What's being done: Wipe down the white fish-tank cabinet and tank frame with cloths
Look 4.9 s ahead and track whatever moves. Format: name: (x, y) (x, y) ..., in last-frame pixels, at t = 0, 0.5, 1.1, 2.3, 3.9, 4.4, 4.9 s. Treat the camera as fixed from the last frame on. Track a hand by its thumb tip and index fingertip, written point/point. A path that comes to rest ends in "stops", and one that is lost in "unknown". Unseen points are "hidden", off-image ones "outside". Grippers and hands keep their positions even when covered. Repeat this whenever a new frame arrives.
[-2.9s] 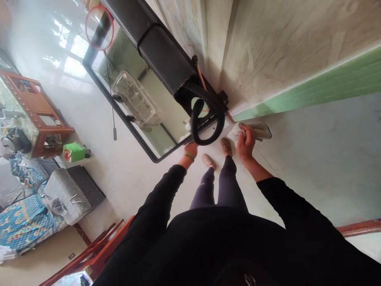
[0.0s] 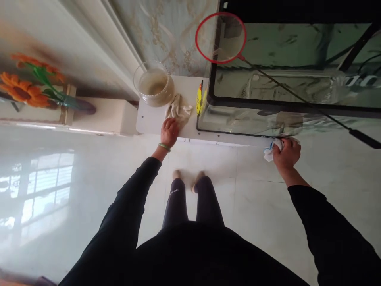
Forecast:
white cloth with blue trim: (273, 149) (268, 146) (245, 144) (198, 144) (152, 128) (150, 132) (153, 129)
beige cloth: (179, 111) (179, 111) (179, 111) (181, 120) (140, 146) (134, 146) (127, 145)
left hand: (175, 128)/(178, 124) (179, 128)/(178, 119) (181, 129)/(179, 121) (173, 128)/(180, 121) (126, 142)/(133, 138) unknown
right hand: (274, 145)/(274, 140) (269, 141)/(275, 137) (245, 140)/(251, 133) (188, 144)/(187, 135) (139, 135)/(136, 114) (138, 137)/(131, 122) (146, 134)/(138, 126)

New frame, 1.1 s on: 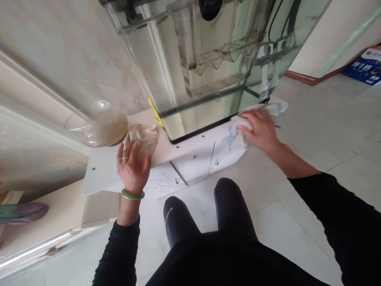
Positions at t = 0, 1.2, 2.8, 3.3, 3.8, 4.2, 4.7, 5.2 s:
white cloth with blue trim: (241, 131) (183, 162) (116, 181) (112, 188) (114, 180) (176, 157) (161, 155) (268, 118)
beige cloth: (143, 141) (145, 142) (95, 220) (76, 223) (52, 228) (124, 146) (124, 146) (120, 149)
left hand: (149, 154)/(142, 146) (139, 161)/(144, 146) (55, 226)/(79, 212) unknown
right hand: (237, 124)/(235, 117) (168, 169)/(161, 157) (91, 202)/(88, 173) (87, 206)/(77, 186) (102, 193)/(86, 186) (171, 169)/(156, 160) (142, 165)/(146, 147) (258, 123)/(255, 113)

